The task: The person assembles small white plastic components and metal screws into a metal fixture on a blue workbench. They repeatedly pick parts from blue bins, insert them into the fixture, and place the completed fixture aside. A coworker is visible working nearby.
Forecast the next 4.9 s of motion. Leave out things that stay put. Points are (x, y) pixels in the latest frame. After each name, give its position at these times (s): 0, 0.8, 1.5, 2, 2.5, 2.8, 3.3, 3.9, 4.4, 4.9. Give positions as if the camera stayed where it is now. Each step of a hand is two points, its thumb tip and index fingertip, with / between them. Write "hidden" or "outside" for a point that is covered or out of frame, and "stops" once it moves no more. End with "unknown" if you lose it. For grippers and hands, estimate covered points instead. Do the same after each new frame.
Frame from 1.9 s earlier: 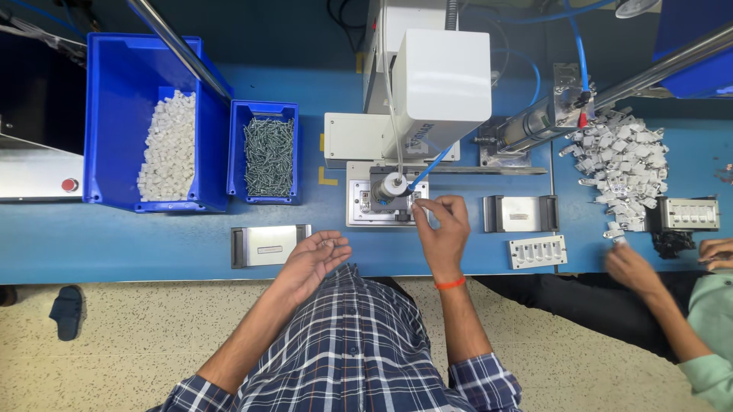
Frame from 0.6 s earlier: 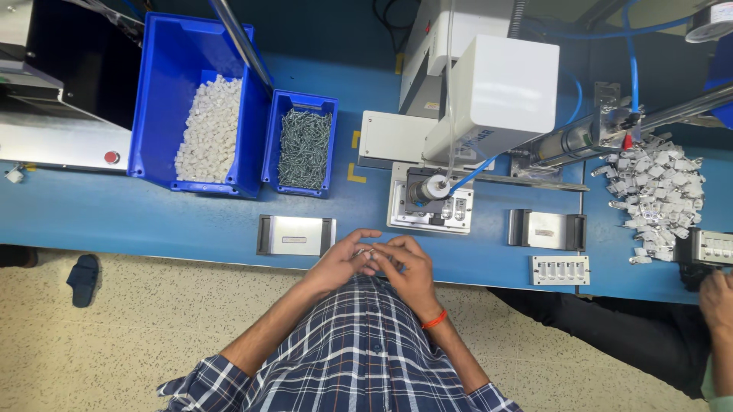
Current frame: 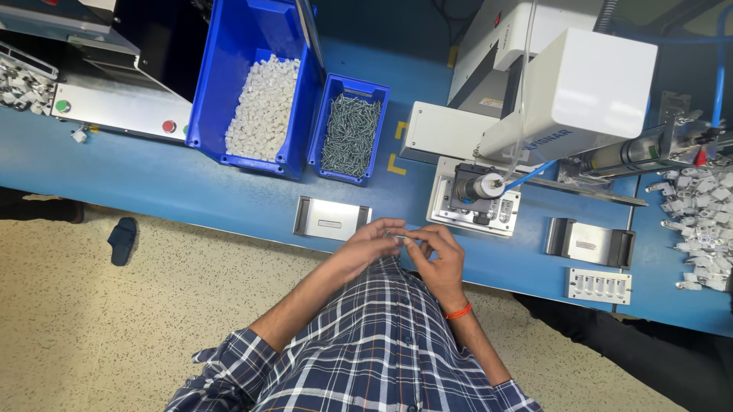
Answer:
handful of small metal screws: (395, 239) (380, 231) (376, 232) (366, 231) (375, 233) (379, 233) (383, 234) (373, 222) (384, 228) (387, 224)
left hand: (395, 238)/(403, 224) (383, 232)/(394, 223) (376, 234)/(382, 225) (377, 234)/(382, 225) (379, 236)/(385, 228) (387, 239)/(388, 226) (388, 238)/(389, 227) (372, 225)/(376, 211) (383, 236)/(388, 228) (382, 225)/(388, 219)
right hand: (408, 242)/(409, 233) (427, 238)/(429, 231) (440, 197)/(443, 192) (434, 196)/(436, 192) (431, 196)/(434, 187) (405, 232)/(406, 222) (398, 240)/(400, 234) (422, 191)/(428, 187) (395, 232)/(390, 219) (402, 226)/(402, 219)

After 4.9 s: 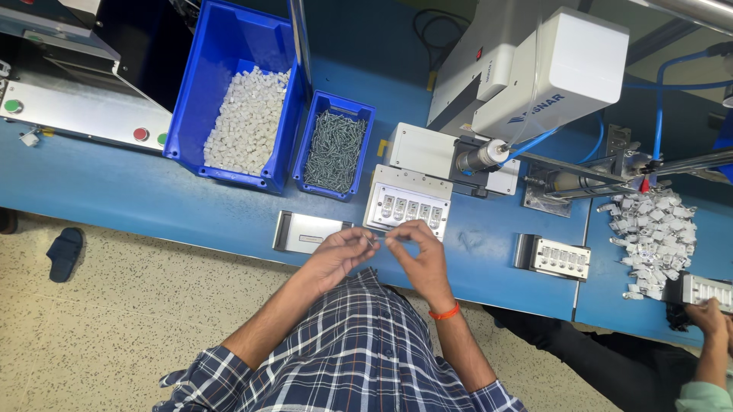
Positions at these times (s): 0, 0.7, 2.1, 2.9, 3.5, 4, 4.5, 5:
five-slot metal fixture plate: (412, 211) (412, 211) (303, 241) (303, 237) (310, 233) stops
handful of small white plastic caps: hidden hidden hidden hidden (257, 144) (248, 153) (260, 187) (271, 220)
left hand: (366, 241)/(372, 236) (345, 232)/(352, 229) (245, 166)/(244, 150) (265, 133)/(266, 134) (257, 132)/(268, 127) (247, 136)/(258, 128) (272, 201)/(279, 223) (311, 232)/(311, 249)
right hand: (388, 241)/(387, 234) (391, 204)/(391, 198) (309, 260)/(308, 217) (305, 256)/(319, 228) (326, 256)/(333, 236) (324, 256)/(330, 236) (309, 241)/(309, 224) (324, 246)/(323, 236)

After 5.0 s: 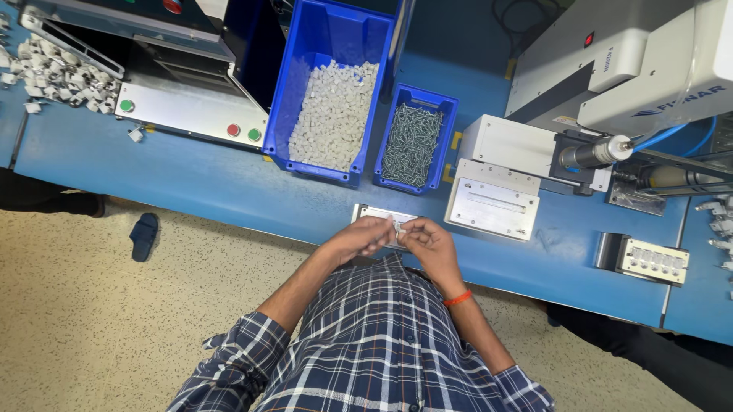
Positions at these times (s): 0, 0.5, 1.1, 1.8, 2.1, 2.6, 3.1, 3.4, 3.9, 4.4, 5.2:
handful of small white plastic caps: (346, 211) (355, 243) (353, 244) (369, 245) (374, 246) (362, 248) (356, 243) (359, 238) (370, 237) (361, 241) (348, 246)
left hand: (390, 225)/(389, 242) (360, 227)/(370, 230) (363, 229)/(373, 227) (376, 227)/(385, 228) (381, 229)/(390, 231) (369, 236)/(378, 231) (360, 232)/(373, 227) (360, 230)/(376, 220) (368, 225)/(383, 216) (365, 229)/(376, 223) (350, 223)/(358, 229)
right hand: (404, 240)/(403, 230) (416, 231)/(417, 225) (412, 230)/(419, 224) (390, 240)/(393, 225) (391, 236)/(391, 226) (405, 226)/(407, 222) (402, 228)/(406, 222) (404, 225)/(407, 218) (375, 236)/(373, 226) (403, 215)/(398, 209) (394, 224)/(396, 219)

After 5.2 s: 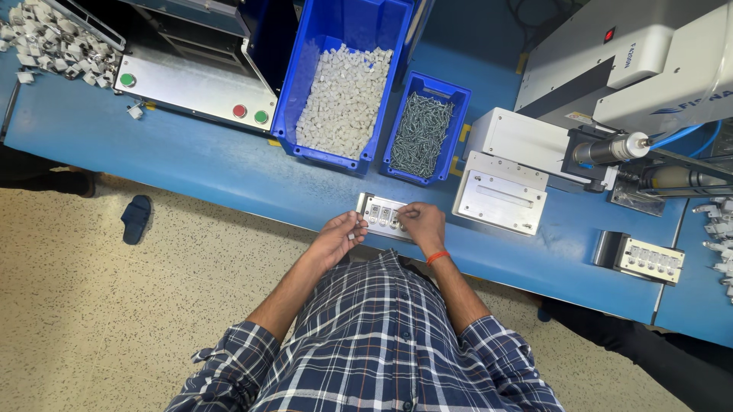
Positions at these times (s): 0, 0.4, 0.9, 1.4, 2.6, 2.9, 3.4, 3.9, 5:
handful of small white plastic caps: (350, 236) (351, 234) (363, 227) (362, 229) (347, 221) (359, 218) hidden hidden hidden
left hand: (353, 213)/(362, 220) (352, 213)/(361, 217) (364, 212)/(376, 210) (365, 212)/(378, 214) (342, 203)/(365, 204) (347, 193)/(375, 200) (328, 158)/(347, 157) (354, 171)/(354, 168) (372, 209)/(372, 203)
right hand: (398, 217)/(400, 212) (398, 213)/(400, 208) (382, 220)/(380, 204) (387, 209)/(388, 201) (386, 208)/(390, 204) (360, 214)/(367, 208) (392, 210)/(391, 207) (382, 210)/(382, 208) (375, 210)/(381, 207)

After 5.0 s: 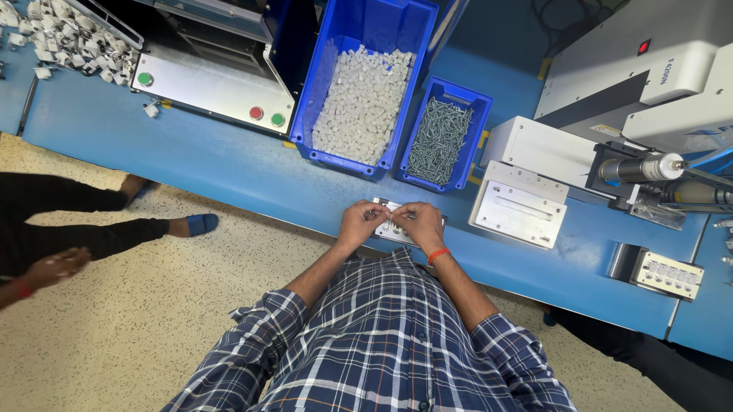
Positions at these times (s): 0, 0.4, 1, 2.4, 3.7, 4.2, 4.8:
handful of assembled white plastic switch parts: hidden hidden hidden (382, 211) (388, 205) (254, 181) hidden
left hand: (386, 216)/(386, 210) (385, 214)/(382, 211) (386, 225)/(389, 211) (378, 204)/(388, 199) (386, 181)/(398, 185) (240, 176)/(249, 163) (51, 98)/(79, 104)
right hand: (390, 218)/(395, 215) (391, 217)/(397, 214) (400, 228)/(403, 216) (447, 235)/(440, 227) (371, 216)/(372, 193) (405, 212)/(408, 199) (403, 202)/(409, 188)

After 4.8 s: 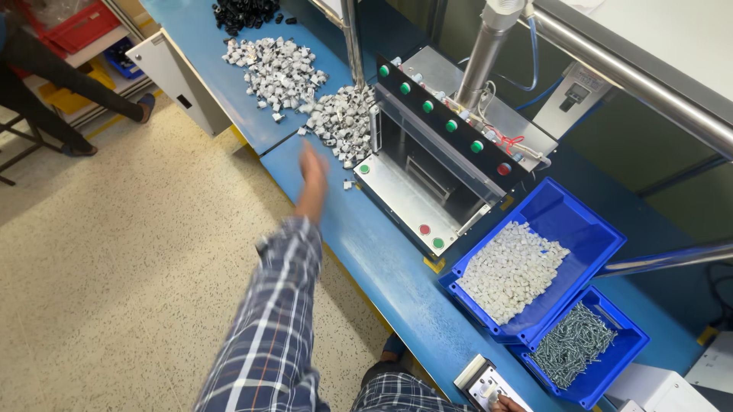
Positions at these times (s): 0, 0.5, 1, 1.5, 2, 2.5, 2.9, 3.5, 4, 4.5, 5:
five-slot metal fixture plate: (495, 391) (499, 404) outside outside outside outside stops
left hand: (305, 140)/(310, 148) (479, 411)/(495, 367) (444, 403)/(480, 375) (448, 364)/(472, 309) (472, 374)/(483, 306) (466, 377)/(472, 302) (438, 365)/(453, 301) (429, 362)/(444, 300) stops
right hand: (498, 382)/(510, 372) (514, 387)/(519, 376) outside outside outside outside outside outside outside outside outside

